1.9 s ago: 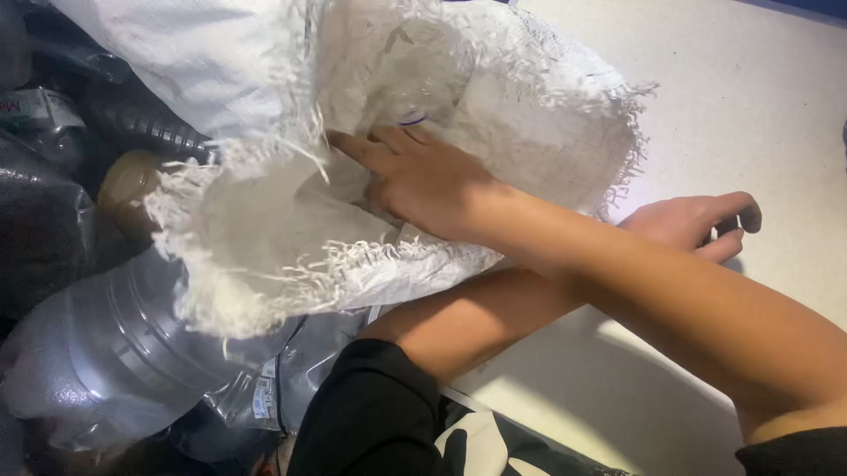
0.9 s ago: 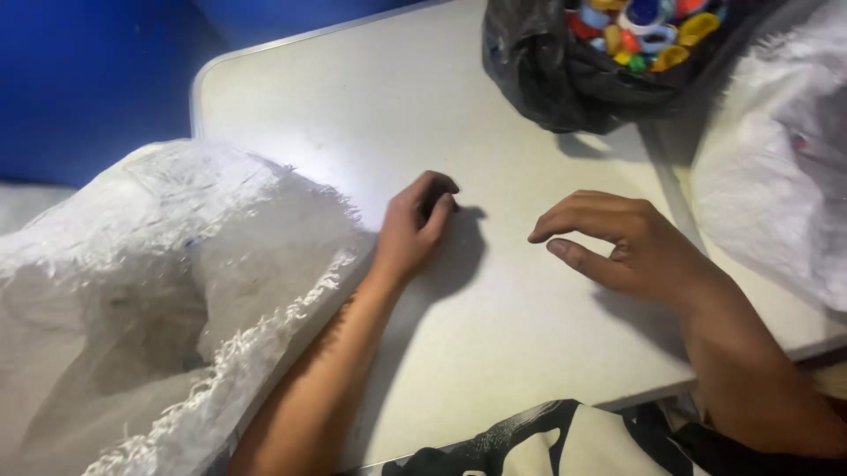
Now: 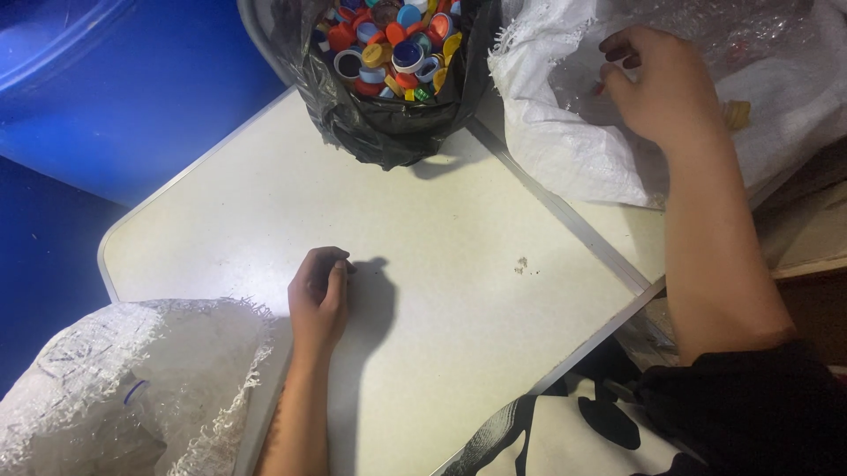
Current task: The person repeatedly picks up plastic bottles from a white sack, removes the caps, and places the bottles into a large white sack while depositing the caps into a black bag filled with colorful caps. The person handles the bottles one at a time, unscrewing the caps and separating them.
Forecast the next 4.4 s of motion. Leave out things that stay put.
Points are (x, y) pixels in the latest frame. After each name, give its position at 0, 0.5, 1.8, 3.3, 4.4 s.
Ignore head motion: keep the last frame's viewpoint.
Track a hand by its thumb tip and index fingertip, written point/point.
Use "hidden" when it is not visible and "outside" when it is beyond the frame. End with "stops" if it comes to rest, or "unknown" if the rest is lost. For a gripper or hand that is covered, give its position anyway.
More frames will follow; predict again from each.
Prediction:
large clear plastic bottle with blue neck ring: hidden hidden hidden (347, 284) (338, 319)
light blue bottle cap: hidden hidden hidden (316, 206) (346, 224)
left hand: (340, 263)/(346, 258) (342, 265)/(349, 258) (351, 263)/(355, 255) (323, 263)/(328, 260) (323, 270)/(344, 285)
right hand: (606, 69)/(609, 49) (571, 83)/(593, 59) unknown

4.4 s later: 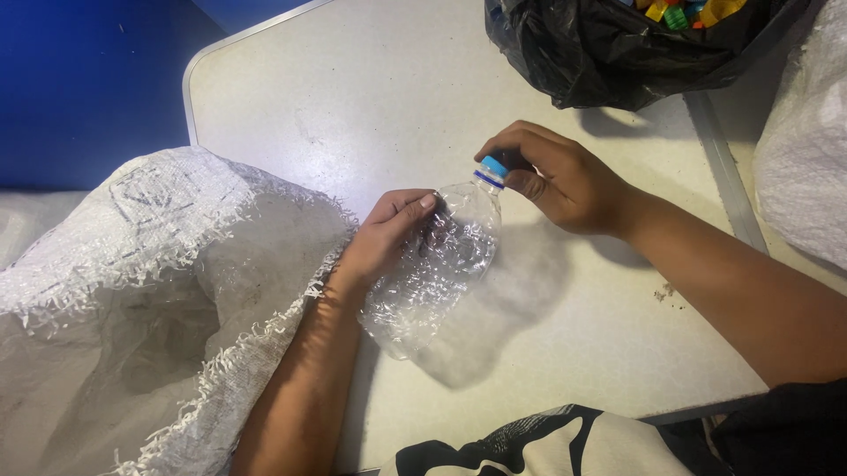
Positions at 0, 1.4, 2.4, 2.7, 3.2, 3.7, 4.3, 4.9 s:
large clear plastic bottle with blue neck ring: (434, 264) (453, 201) (487, 181) (507, 151) (461, 146) (465, 174) (444, 153) (127, 385)
left hand: (431, 200)/(444, 224) (422, 181)/(419, 159) (441, 199)/(445, 157) (481, 236)/(471, 184) (456, 194)/(431, 180) (452, 206)/(448, 187) (454, 189)/(446, 161) (440, 229)/(428, 211)
right hand: (503, 183)/(489, 165) (487, 219)/(487, 207) (503, 162)/(498, 157) (524, 146)/(508, 126) (502, 180)/(475, 143) (475, 186)/(476, 165) (457, 170)/(464, 142) (155, 371)/(99, 376)

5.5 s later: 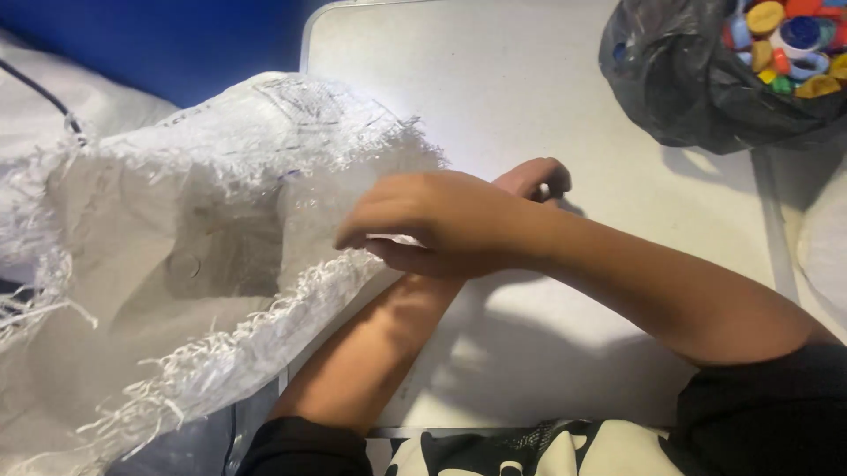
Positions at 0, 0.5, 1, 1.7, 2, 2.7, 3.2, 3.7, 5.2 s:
small clear plastic bottle with red neck ring: hidden hidden hidden hidden hidden (720, 181) (587, 193) (584, 196) (565, 202)
red bottle cap: hidden hidden hidden hidden hidden (734, 111) (618, 151) (620, 174) (745, 112)
left hand: (558, 212)/(565, 197) (560, 208)/(571, 194) (566, 208)/(578, 197) (570, 215)/(581, 205) (572, 217)/(581, 205) (588, 200)/(586, 188) (578, 180)/(571, 175) (579, 195)/(572, 183) (560, 186)/(565, 193)
right hand: (376, 252)/(345, 245) (720, 243)/(700, 231) outside outside outside (722, 190)/(737, 172) (638, 160)/(615, 190) (639, 152)/(629, 195) (734, 128)/(760, 89)

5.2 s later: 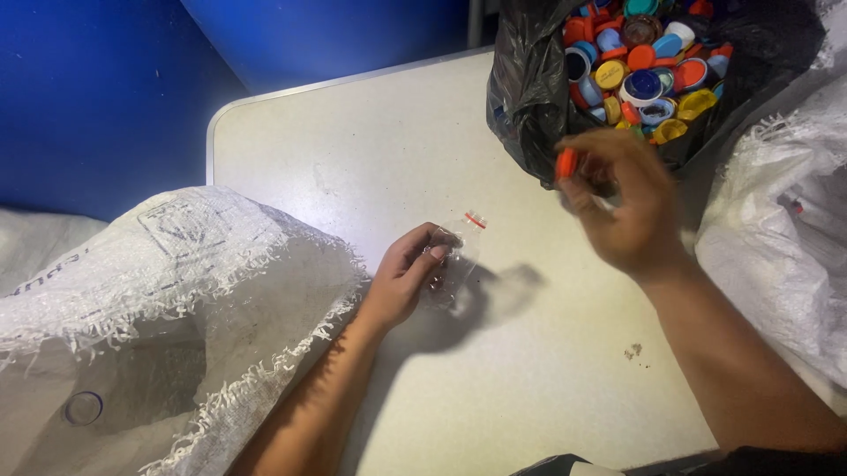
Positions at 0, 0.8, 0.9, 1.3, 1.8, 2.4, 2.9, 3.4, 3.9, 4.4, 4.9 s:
small clear plastic bottle with red neck ring: (453, 259) (476, 214) (472, 224) (454, 232) (452, 225) (471, 238) (503, 202) (264, 302) hidden hidden hidden
left hand: (441, 247)/(453, 248) (458, 246)/(445, 216) (458, 244)/(450, 211) (452, 237)/(452, 233) (454, 235)/(446, 214) (465, 244)/(450, 252) (441, 219)/(450, 220) (440, 230)/(440, 220) (428, 226)/(431, 223) (434, 227)/(438, 229) (445, 230)/(449, 231)
right hand: (563, 178)/(572, 143) (494, 220)/(488, 212) (491, 224)/(483, 217) (472, 245)/(472, 250) (471, 247)/(472, 231) (473, 242)/(464, 239) (501, 201)/(494, 211) (279, 322)/(275, 276) (294, 359)/(284, 342) (661, 241)/(657, 229) outside

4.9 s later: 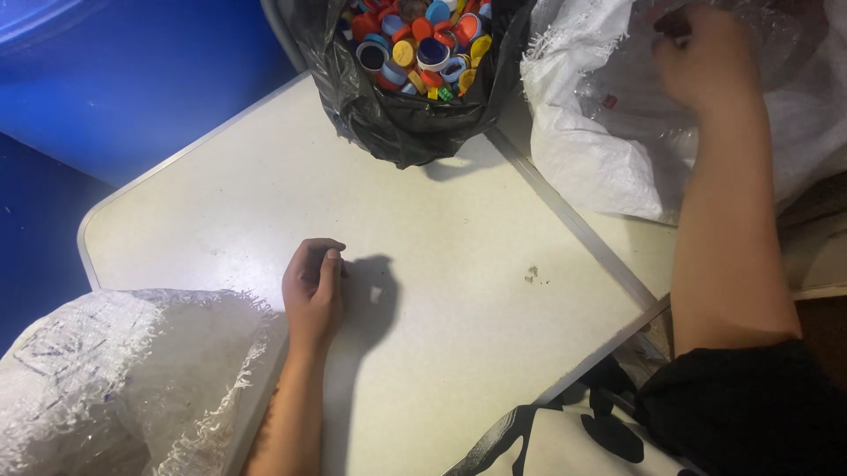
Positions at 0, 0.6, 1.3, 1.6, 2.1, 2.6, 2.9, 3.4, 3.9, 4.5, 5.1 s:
small clear plastic bottle with red neck ring: hidden (700, 28) (335, 250) (320, 246) (315, 242) (320, 244) (334, 238) (319, 252) (312, 239) (345, 226) (351, 252)
red bottle cap: hidden hidden hidden (371, 223) (354, 214) (360, 213) (353, 212) (342, 210) hidden hidden hidden
left hand: (337, 251)/(343, 250) (339, 254)/(345, 253) (335, 257)/(321, 224) (304, 252)/(295, 231) (319, 259)/(295, 241) (312, 262)/(284, 251) (323, 260)/(311, 245) (287, 256)/(299, 251) (286, 258)/(284, 252) (337, 266)/(316, 224) (344, 258)/(334, 269)
right hand: (662, 48)/(667, 27) (689, 56)/(708, 35) (363, 263)/(355, 235) (346, 243)/(337, 228) (340, 210)/(339, 213) (343, 193)/(370, 221) (349, 187)/(385, 207) (341, 214)/(344, 204) (390, 86)/(390, 53) (348, 207)/(345, 223) (348, 245)/(343, 242)

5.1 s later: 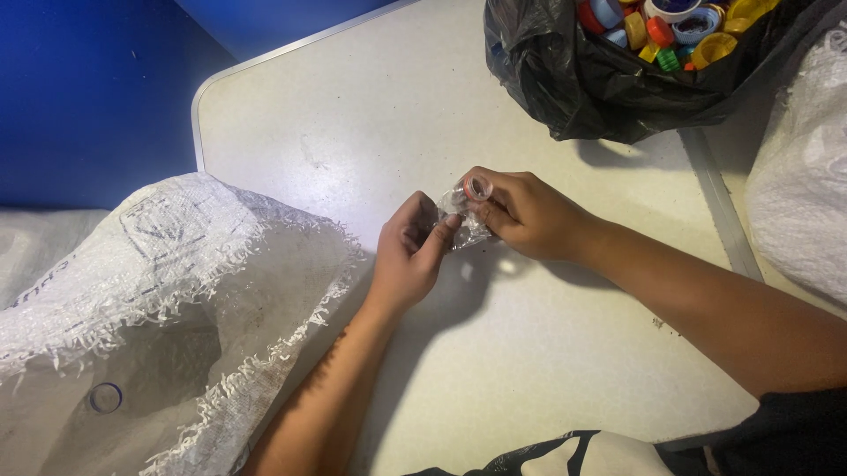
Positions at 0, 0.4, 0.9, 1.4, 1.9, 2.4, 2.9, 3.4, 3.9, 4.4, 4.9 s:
small clear plastic bottle with red neck ring: (463, 216) (453, 213) (454, 211) (452, 211) (445, 202) (448, 201) (434, 184) (168, 366) (168, 366) hidden hidden
left hand: (456, 221)/(441, 229) (447, 216)/(455, 208) (458, 219)/(451, 201) (444, 210)/(440, 216) (459, 216)/(444, 222) (447, 205)/(442, 207) (443, 202)/(439, 192) (438, 220)/(445, 200) (453, 204)/(459, 192) (461, 212)/(473, 203) (466, 211)/(478, 203)
right hand: (469, 210)/(461, 202) (455, 232)/(456, 206) (459, 208)/(457, 211) (447, 234)/(442, 196) (458, 193)/(467, 195) (459, 206)/(452, 190) (444, 191)/(447, 162) (218, 372)/(146, 327) (484, 247)/(472, 227) outside outside

